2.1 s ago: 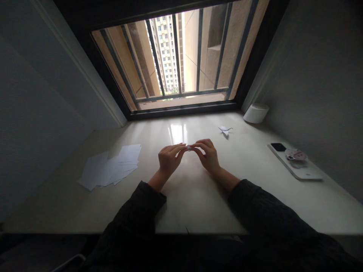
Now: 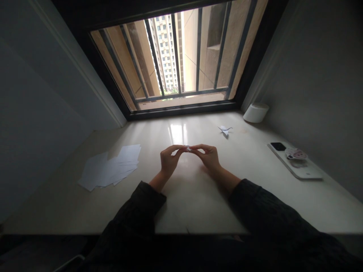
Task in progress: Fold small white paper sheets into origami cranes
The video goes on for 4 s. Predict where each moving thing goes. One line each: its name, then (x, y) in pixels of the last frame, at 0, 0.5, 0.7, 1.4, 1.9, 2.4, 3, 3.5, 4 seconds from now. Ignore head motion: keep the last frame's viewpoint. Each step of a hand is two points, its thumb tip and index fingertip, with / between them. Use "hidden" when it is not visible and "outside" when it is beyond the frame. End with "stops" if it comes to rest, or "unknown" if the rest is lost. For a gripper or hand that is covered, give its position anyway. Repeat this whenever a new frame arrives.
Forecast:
left hand: (186, 150)/(187, 148) (186, 150)/(187, 148) (187, 150)/(188, 148) (186, 150)/(186, 147) (186, 148)/(183, 143) (193, 154)/(190, 154) (192, 153)/(191, 155) (190, 151)/(190, 153) (192, 154)/(192, 155)
right hand: (190, 150)/(191, 148) (190, 151)/(191, 149) (191, 151)/(191, 148) (190, 151)/(190, 147) (190, 149)/(191, 145) (191, 149)/(192, 139) (192, 146)/(191, 147) (195, 143)/(194, 146) (193, 145)/(192, 147)

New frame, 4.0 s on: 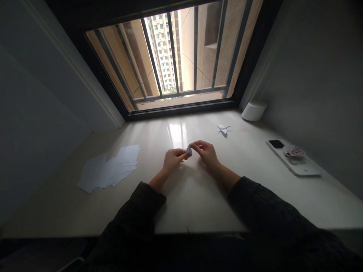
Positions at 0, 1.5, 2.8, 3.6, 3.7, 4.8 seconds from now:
partly folded white paper crane: (189, 150) (186, 147) (186, 147) (184, 145) stops
left hand: (190, 153)/(191, 155) (188, 149)/(187, 151) stops

